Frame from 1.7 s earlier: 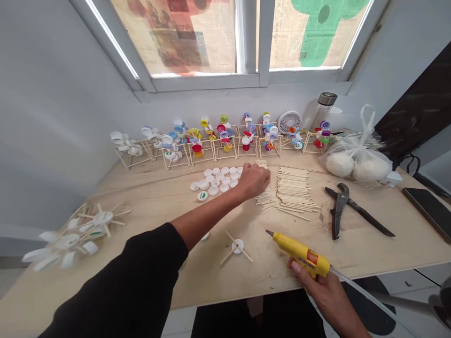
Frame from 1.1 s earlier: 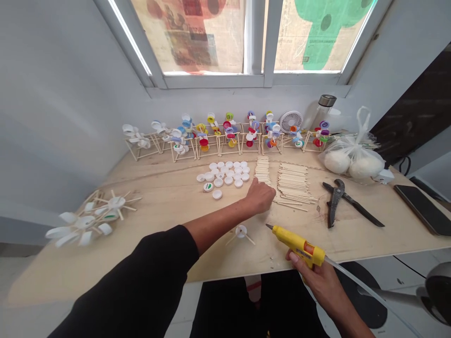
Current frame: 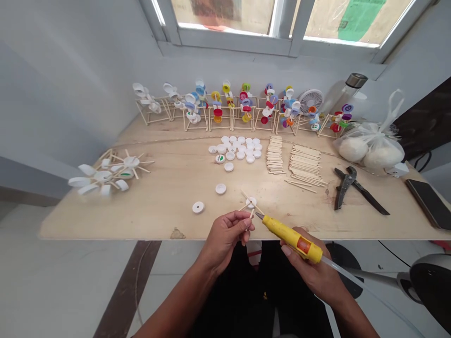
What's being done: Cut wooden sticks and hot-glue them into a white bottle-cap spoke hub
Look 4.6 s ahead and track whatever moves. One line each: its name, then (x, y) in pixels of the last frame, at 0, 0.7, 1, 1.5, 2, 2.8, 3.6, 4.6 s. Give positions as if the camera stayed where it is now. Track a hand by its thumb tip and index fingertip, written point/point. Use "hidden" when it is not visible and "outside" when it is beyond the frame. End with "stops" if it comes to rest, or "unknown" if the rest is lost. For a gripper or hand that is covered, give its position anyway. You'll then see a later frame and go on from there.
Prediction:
yellow hot glue gun: (295, 240) (289, 239) (289, 240) (291, 236) (292, 236) (354, 198) (357, 195) (358, 196)
right hand: (285, 246)/(286, 249) (281, 242)/(285, 248) (281, 242)/(286, 249) (281, 239)/(288, 248) (282, 238)/(288, 245) (342, 206)/(343, 199) (360, 204)/(366, 192) (263, 227)/(256, 227)

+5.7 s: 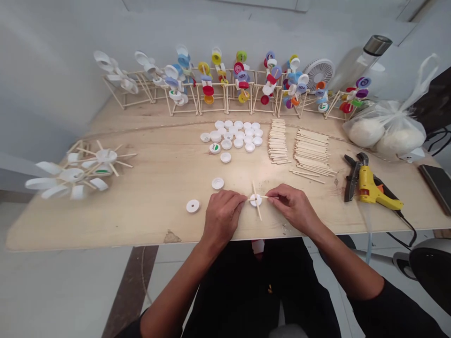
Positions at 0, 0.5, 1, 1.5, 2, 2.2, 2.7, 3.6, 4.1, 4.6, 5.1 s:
left hand: (243, 203)/(250, 202) (242, 202)/(248, 201) (243, 201)/(247, 201) (241, 201)/(247, 201) (240, 201)/(248, 201) (240, 202)/(247, 201) (242, 203)/(248, 202) (265, 226)/(263, 202) (266, 225)/(263, 201) (240, 219)/(243, 204) (216, 223)/(219, 217)

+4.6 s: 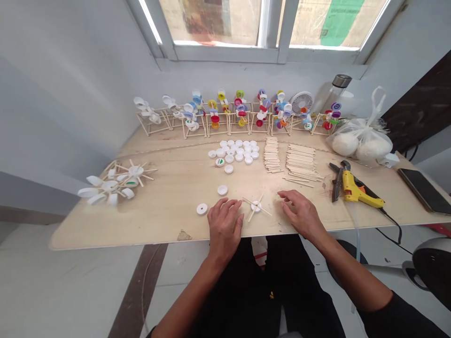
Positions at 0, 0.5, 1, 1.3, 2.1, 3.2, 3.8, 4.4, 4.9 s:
yellow hot glue gun: (354, 189) (354, 189) (354, 189) (354, 189) (354, 189) (360, 181) (334, 174) (297, 164) (293, 196)
white bottle cap with center hole: (202, 208) (202, 208) (207, 195) (210, 185) stops
left hand: (240, 215)/(242, 202) (220, 216)/(223, 212) (207, 199)/(206, 182) (218, 194)/(219, 180) (251, 218)/(249, 214) (250, 216)/(250, 219) (248, 215)/(249, 218) (246, 214)/(246, 220) (229, 200)/(230, 202)
right hand: (284, 203)/(277, 196) (276, 206)/(269, 201) (262, 213)/(253, 199) (262, 214)/(252, 196) (275, 210)/(263, 191) (362, 192)/(363, 184) (324, 180)/(322, 178) (291, 168)/(286, 169) (286, 201)/(282, 204)

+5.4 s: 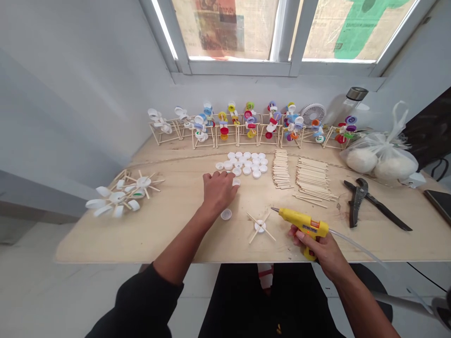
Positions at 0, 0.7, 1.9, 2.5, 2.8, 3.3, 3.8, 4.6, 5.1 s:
yellow hot glue gun: (306, 225) (307, 223) (305, 220) (308, 222) (307, 223) (307, 225) (303, 228) (298, 236) (300, 238)
plain white bottle cap: (236, 182) (221, 181) (231, 180) stops
plain white bottle cap: (220, 165) (220, 165) (219, 166) (222, 174) (231, 187) (249, 194) stops
left hand: (236, 185)/(235, 181) (222, 184)/(221, 181) (219, 171)/(219, 165) (223, 180)/(220, 175) (233, 194)/(230, 186) (246, 199)/(248, 193) (252, 234)/(254, 232) (249, 230)/(252, 230) (279, 189)/(279, 193)
right hand: (297, 232)/(291, 229) (297, 231)/(291, 229) (296, 228)/(291, 227) (297, 230)/(292, 227) (297, 231)/(292, 226) (298, 232)/(293, 227) (293, 235)/(289, 232) (289, 246)/(288, 242) (289, 245)/(288, 246)

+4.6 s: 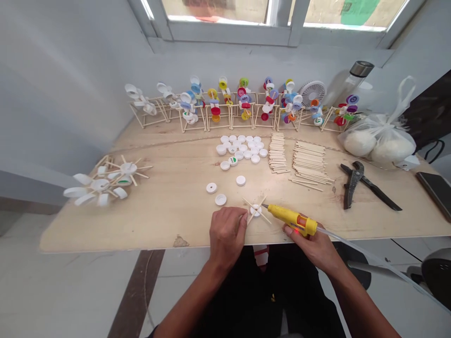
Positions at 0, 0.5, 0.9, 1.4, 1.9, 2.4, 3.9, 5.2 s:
yellow hot glue gun: (295, 220) (295, 221) (294, 221) (294, 220) (295, 221) (296, 221) (298, 229) (288, 239)
short wooden stick: hidden hidden hidden hidden (283, 179) (286, 179) (227, 191) (248, 218)
left hand: (245, 215)/(248, 215) (275, 173)/(276, 178) (279, 172)/(281, 174) (278, 171)/(280, 174) (275, 177)/(277, 179) (279, 180)/(282, 181) (226, 194)/(226, 196) (251, 219)/(246, 224)
right hand: (285, 228)/(284, 225) (285, 228)/(284, 228) (287, 230)/(284, 225) (287, 230)/(284, 227) (287, 228)/(285, 226) (287, 228)/(286, 225) (291, 236)/(288, 234) (280, 243)/(287, 250)

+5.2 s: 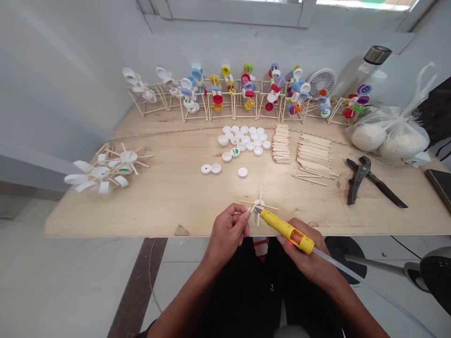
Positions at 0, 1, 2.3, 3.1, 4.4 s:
yellow hot glue gun: (289, 233) (287, 234) (304, 220) stops
short wooden stick: (249, 210) (249, 211) (253, 190) (250, 205) (250, 204)
left hand: (252, 212)/(247, 216) (252, 212)/(247, 216) (251, 193)/(249, 197) (246, 208)/(246, 211) (247, 205)/(246, 209)
right hand: (281, 237)/(288, 244) (280, 236)/(289, 245) (292, 226)/(289, 222) stops

